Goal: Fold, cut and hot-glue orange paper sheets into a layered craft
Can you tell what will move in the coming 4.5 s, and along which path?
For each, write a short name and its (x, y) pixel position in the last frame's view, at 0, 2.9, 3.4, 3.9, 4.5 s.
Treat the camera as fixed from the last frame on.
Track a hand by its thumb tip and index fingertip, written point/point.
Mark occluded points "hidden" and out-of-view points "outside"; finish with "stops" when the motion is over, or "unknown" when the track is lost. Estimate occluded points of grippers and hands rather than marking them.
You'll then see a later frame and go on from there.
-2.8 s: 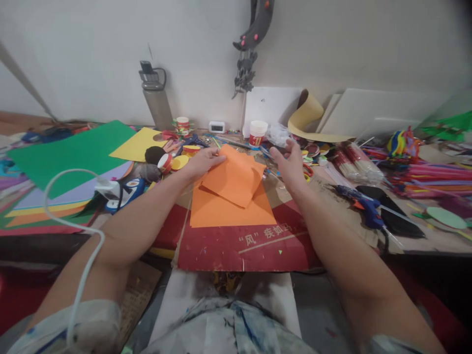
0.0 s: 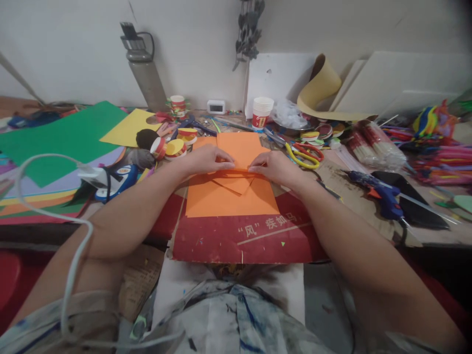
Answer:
folded orange paper: (239, 155) (239, 142) stops
blue hot glue gun: (380, 189) outside (425, 41) (453, 235) (284, 91)
left hand: (232, 167)/(234, 167) (224, 161)/(228, 159) (225, 161)/(228, 159) (225, 161)/(227, 158) (224, 163)/(231, 160)
right hand: (251, 169)/(248, 173) (420, 209)/(457, 207) (364, 122)/(406, 91) (441, 265)/outside (267, 115)/(282, 101)

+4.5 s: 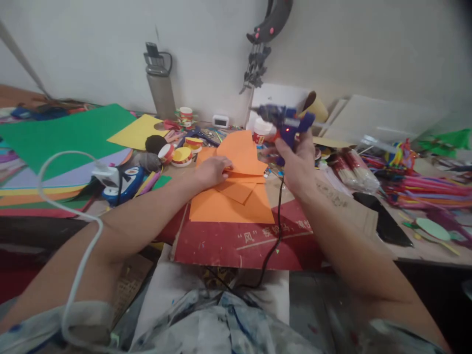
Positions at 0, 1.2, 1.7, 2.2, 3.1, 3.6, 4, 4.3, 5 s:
folded orange paper: (241, 157) (237, 158) (241, 162) (239, 163) (239, 159) (239, 159) (239, 159) (240, 159) (261, 131)
blue hot glue gun: (286, 122) (281, 149) (275, 151) (270, 160) (300, 135) (275, 156) (275, 157) (273, 157) (287, 149)
left hand: (225, 173)/(232, 171) (227, 169)/(225, 171) (229, 173)/(230, 171) (230, 181)/(232, 173) (216, 153)/(221, 151) (220, 163)/(223, 163) (219, 162)/(220, 163) (219, 161)/(221, 163) (233, 132)/(236, 131)
right hand: (271, 138)/(283, 128) (270, 155)/(273, 151) (273, 160)/(272, 154) (270, 166)/(269, 165) (299, 140)/(294, 142) (266, 165)/(270, 161) (266, 165)/(269, 161) (264, 165)/(268, 162) (275, 153)/(280, 153)

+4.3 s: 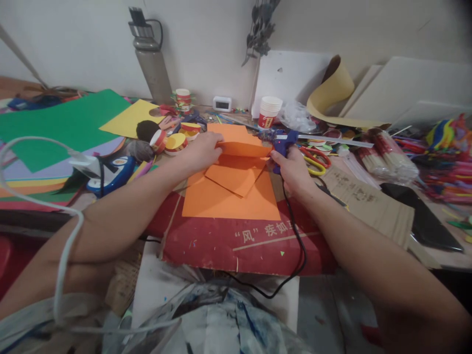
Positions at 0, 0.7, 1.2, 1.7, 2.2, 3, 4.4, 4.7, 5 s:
folded orange paper: (241, 146) (263, 106) (239, 163) (245, 162) (244, 148) (243, 159) (246, 147) stops
blue hot glue gun: (281, 142) (299, 131) (308, 123) (294, 123) (295, 123) (290, 130) (283, 140) (304, 124) (290, 131)
left hand: (217, 148)/(221, 150) (228, 107)/(232, 108) (219, 158)/(225, 158) (225, 163)/(228, 164) (222, 163)/(225, 163) (226, 161)/(223, 167) (227, 155)/(226, 153) (228, 154)/(228, 151) (231, 157)/(231, 156)
right hand: (269, 152)/(274, 147) (282, 136)/(290, 137) (293, 131)/(303, 127) (279, 136)/(285, 129) (280, 135)/(286, 125) (283, 149)/(287, 141) (271, 150)/(275, 146) (290, 138)/(295, 134) (276, 143)/(276, 134)

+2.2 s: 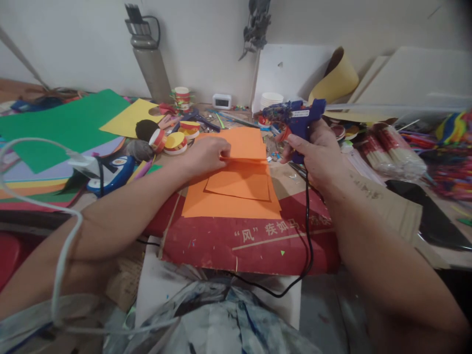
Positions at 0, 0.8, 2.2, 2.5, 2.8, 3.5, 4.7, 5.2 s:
folded orange paper: (243, 147) (243, 157) (245, 145) (245, 146) (244, 148) (240, 146) (246, 152) (244, 148)
blue hot glue gun: (295, 119) (290, 127) (283, 138) (305, 121) (290, 128) (271, 130) (286, 127) (272, 135)
left hand: (222, 161)/(225, 162) (226, 160)/(223, 166) (226, 153)/(226, 151) (228, 152)/(227, 150) (231, 155)/(231, 154) (231, 155)/(230, 154) (237, 178)/(240, 166) (228, 171)/(231, 168)
right hand: (280, 132)/(286, 121) (283, 146)/(287, 138) (271, 147)/(276, 144) (290, 135)/(295, 131) (276, 141)/(275, 132) (266, 140)/(264, 140) (273, 143)/(279, 133) (262, 150)/(264, 139)

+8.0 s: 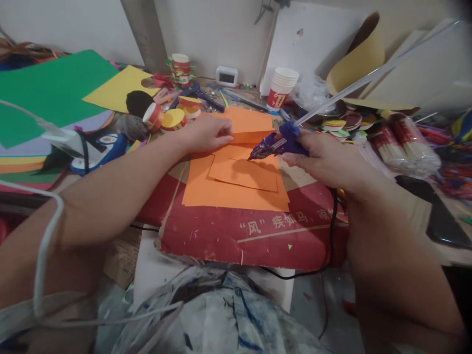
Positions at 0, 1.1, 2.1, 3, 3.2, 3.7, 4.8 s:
folded orange paper: (249, 131) (244, 127) (241, 120) (243, 123) (242, 125) (242, 129) (243, 129)
blue hot glue gun: (280, 143) (254, 139) (237, 134) (238, 139) (248, 140) (260, 142) (260, 142)
left hand: (230, 139)/(229, 138) (229, 136)/(225, 138) (228, 137)/(227, 137) (228, 130)/(222, 134) stops
right hand: (278, 156)/(274, 149) (254, 154)/(252, 149) (238, 148)/(236, 142) (236, 153)/(237, 152) (247, 154)/(245, 149) (258, 158)/(265, 160) (259, 156)/(264, 157)

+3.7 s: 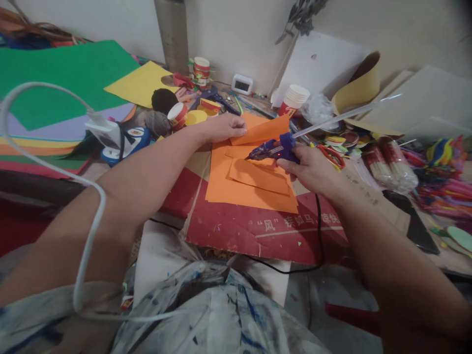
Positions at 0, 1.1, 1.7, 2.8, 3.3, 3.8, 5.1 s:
blue hot glue gun: (277, 148) (277, 148) (257, 141) (304, 157) (297, 156) (314, 158) (311, 154)
right hand: (275, 162)/(280, 165) (275, 161)/(278, 162) (258, 154)/(256, 151) (301, 168)/(311, 173) (294, 168)/(303, 174) (308, 170)/(319, 176) (308, 164)/(312, 167)

